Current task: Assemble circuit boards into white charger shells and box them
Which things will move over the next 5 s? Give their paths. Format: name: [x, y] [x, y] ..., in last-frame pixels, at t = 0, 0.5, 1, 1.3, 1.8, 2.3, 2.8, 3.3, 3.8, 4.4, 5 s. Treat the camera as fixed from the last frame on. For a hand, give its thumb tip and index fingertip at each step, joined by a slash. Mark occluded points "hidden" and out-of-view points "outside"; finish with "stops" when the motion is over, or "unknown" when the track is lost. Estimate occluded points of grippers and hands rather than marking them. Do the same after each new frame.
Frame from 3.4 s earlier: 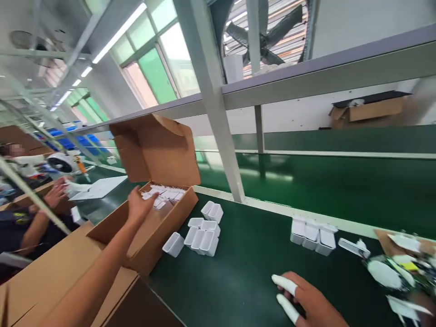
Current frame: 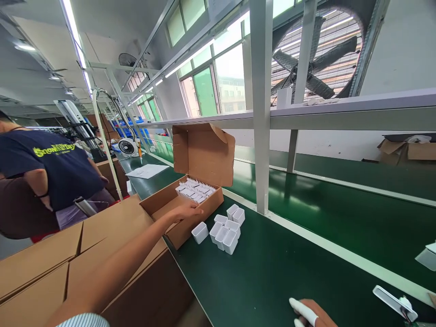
white charger shell: [230, 242] [230, 242] [230, 242] [230, 242] [230, 242] [277, 249] [289, 263] [289, 263] [289, 263] [302, 276] [302, 274]
white charger shell: [200, 233] [200, 233] [200, 233] [206, 231] [213, 220] stops
white two-pin charger: [428, 258] [428, 258] [428, 258] [428, 258] [428, 258] [428, 258] [379, 215] [317, 208] [281, 218] stops

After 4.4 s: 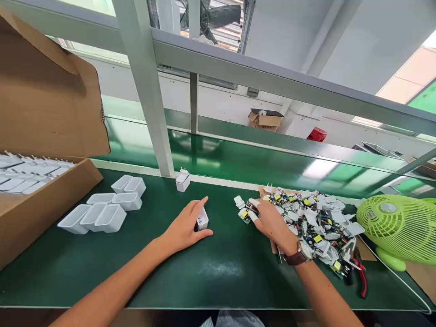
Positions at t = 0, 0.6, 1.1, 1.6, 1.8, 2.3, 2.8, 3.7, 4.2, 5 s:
white charger shell: [202, 218] [202, 217] [201, 218] [205, 216] [210, 219] [212, 217] [213, 219] [217, 220] [213, 217] [217, 218]
circuit board with white plug cap: [247, 214] [246, 214] [229, 219] [227, 213] [224, 213] [224, 215] [224, 216] [220, 219] [212, 215] [216, 219]
left hand: [210, 230]/[208, 198] [207, 230]/[206, 198] [204, 233]/[201, 196] [203, 227]/[204, 196] [206, 226]/[207, 197] [208, 225]/[209, 196] [208, 226]/[210, 197] [211, 234]/[218, 205] [212, 232]/[201, 193] [210, 225]/[211, 205]
right hand: [252, 213]/[248, 204] [256, 222]/[249, 220] [239, 223]/[226, 210] [235, 223]/[229, 207] [234, 225]/[230, 206] [234, 228]/[228, 205] [235, 229]/[229, 203] [223, 230]/[221, 211] [221, 227]/[211, 215] [222, 229]/[219, 217]

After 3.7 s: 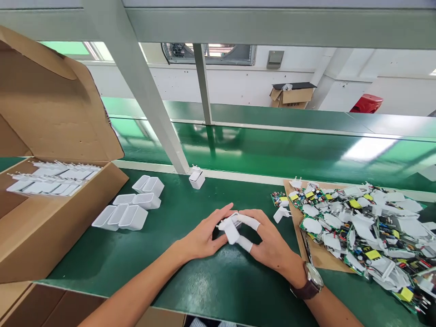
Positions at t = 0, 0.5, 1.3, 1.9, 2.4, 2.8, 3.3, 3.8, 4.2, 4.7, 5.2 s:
white charger shell: [232, 223] [228, 222] [232, 222] [233, 225] [234, 223] [236, 222] [234, 219] [228, 209] [201, 180] stops
circuit board with white plug cap: [235, 223] [225, 218] [231, 221] hidden hidden hidden hidden hidden hidden hidden hidden
white charger shell: [124, 200] [124, 200] [124, 200] [124, 200] [124, 200] [124, 200] [124, 200] [124, 200] [124, 200] [124, 200] [134, 208]
circuit board with white plug cap: [280, 200] [280, 200] [280, 200] [280, 200] [280, 200] [280, 200] [280, 200] [280, 200] [280, 200] [269, 205] [258, 210]
left hand: [227, 236]/[232, 205] [226, 238]/[211, 194] [225, 227]/[225, 205] [234, 242]/[227, 206] [231, 238]/[225, 203] [226, 228]/[236, 221] [241, 230]/[237, 227] [198, 191]/[200, 183] [193, 186]/[195, 179] [185, 180]/[183, 169] [141, 211]/[138, 208]
right hand: [239, 236]/[234, 216] [237, 230]/[224, 218] [238, 232]/[234, 219] [238, 218]/[231, 219] [236, 224]/[236, 215] [230, 233]/[236, 201] [230, 234]/[236, 200] [224, 222]/[231, 193] [197, 191]/[200, 167] [247, 196]/[245, 186] [264, 216]/[259, 208]

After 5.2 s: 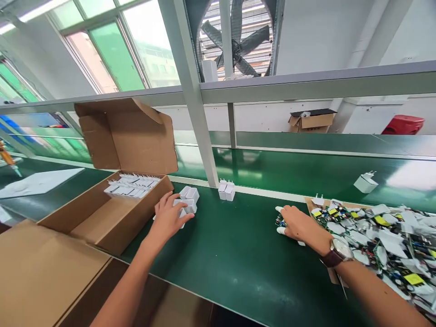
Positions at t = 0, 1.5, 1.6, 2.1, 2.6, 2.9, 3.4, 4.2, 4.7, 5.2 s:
white charger shell: [181, 208] [253, 224] [254, 224] [255, 224] [257, 225] [261, 223] [260, 224] [258, 222] [260, 221] [262, 220]
circuit board with white plug cap: [282, 222] [266, 220] [265, 220] [265, 220] [265, 222] [260, 224] hidden hidden hidden hidden
left hand: [188, 209]/[186, 207] [252, 230]/[258, 201] [252, 230]/[258, 201] [252, 231]/[260, 201] [257, 232]/[263, 204] [261, 231]/[267, 215] [257, 229]/[249, 198] [252, 224]/[250, 202] [262, 235]/[252, 200] [261, 229]/[250, 199]
right hand: [289, 226]/[283, 218] [279, 232]/[272, 210] [278, 232]/[271, 209] [277, 231]/[270, 208] [276, 233]/[269, 209] [277, 228]/[271, 214] [265, 230]/[254, 219] [264, 230]/[256, 218] [265, 215]/[258, 217] [265, 220]/[262, 214]

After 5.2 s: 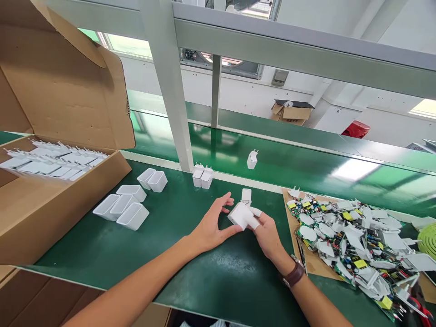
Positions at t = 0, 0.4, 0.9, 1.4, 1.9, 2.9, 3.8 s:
white charger shell: [240, 216] [239, 221] [241, 221] [242, 219] [211, 182] stops
white two-pin charger: [252, 160] [252, 160] [252, 160] [252, 160] [252, 160] [234, 155] [218, 184]
left hand: [238, 227]/[230, 193] [237, 225]/[234, 220] [244, 234]/[243, 223] [236, 236]/[244, 220] [204, 185]/[190, 163] [234, 164]/[236, 146] [133, 220]/[123, 212]
right hand: [244, 217]/[241, 210] [233, 230]/[236, 205] [238, 233]/[238, 214] [238, 232]/[238, 208] [209, 189]/[209, 176] [325, 268]/[314, 245] [317, 198]/[319, 204]

